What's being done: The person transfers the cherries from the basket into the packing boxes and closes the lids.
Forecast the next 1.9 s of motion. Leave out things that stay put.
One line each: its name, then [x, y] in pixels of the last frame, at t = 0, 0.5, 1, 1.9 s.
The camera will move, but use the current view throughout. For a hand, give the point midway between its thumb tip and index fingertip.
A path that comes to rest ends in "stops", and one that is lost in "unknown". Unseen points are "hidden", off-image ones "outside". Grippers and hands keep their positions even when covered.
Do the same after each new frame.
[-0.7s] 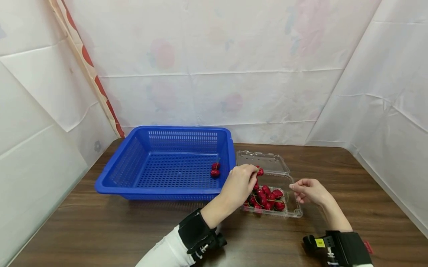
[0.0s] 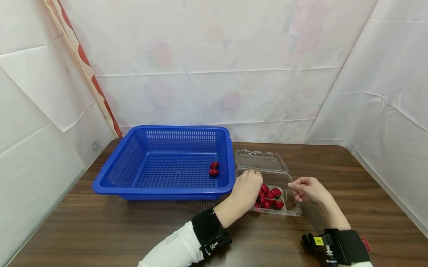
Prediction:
left hand: [250, 182] [251, 187] [252, 193] [252, 194]

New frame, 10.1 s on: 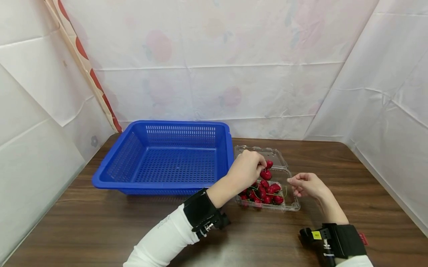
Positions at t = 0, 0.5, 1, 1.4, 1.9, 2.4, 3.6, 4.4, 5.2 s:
pair of red cherries: [267, 170] [269, 177] [270, 180] [266, 181] hidden hidden hidden hidden hidden
clear plastic clamshell box: [265, 182] [265, 182] [265, 182] [265, 182] [265, 182] [267, 183] [272, 194] stops
left hand: [260, 167] [262, 173] [263, 178] [256, 182] [258, 184] [257, 195] [237, 210] stops
right hand: [284, 183] [285, 183] [285, 183] [285, 184] [285, 183] [287, 184] [294, 196] [294, 199] [293, 171]

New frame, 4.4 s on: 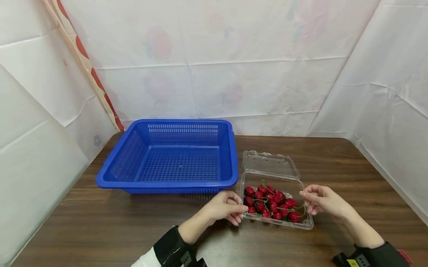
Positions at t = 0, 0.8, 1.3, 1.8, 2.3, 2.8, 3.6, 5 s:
left hand: [240, 209] [239, 210] [240, 210] [239, 209] [239, 209] [238, 209] [239, 209] [257, 206]
right hand: [297, 197] [296, 168] [289, 166] [290, 162] [296, 156] [303, 162] [311, 188] [307, 204]

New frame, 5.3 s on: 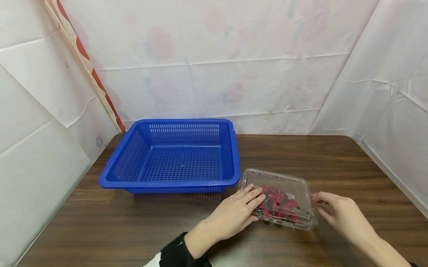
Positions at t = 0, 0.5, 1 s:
right hand: [307, 207] [313, 214] [315, 218]

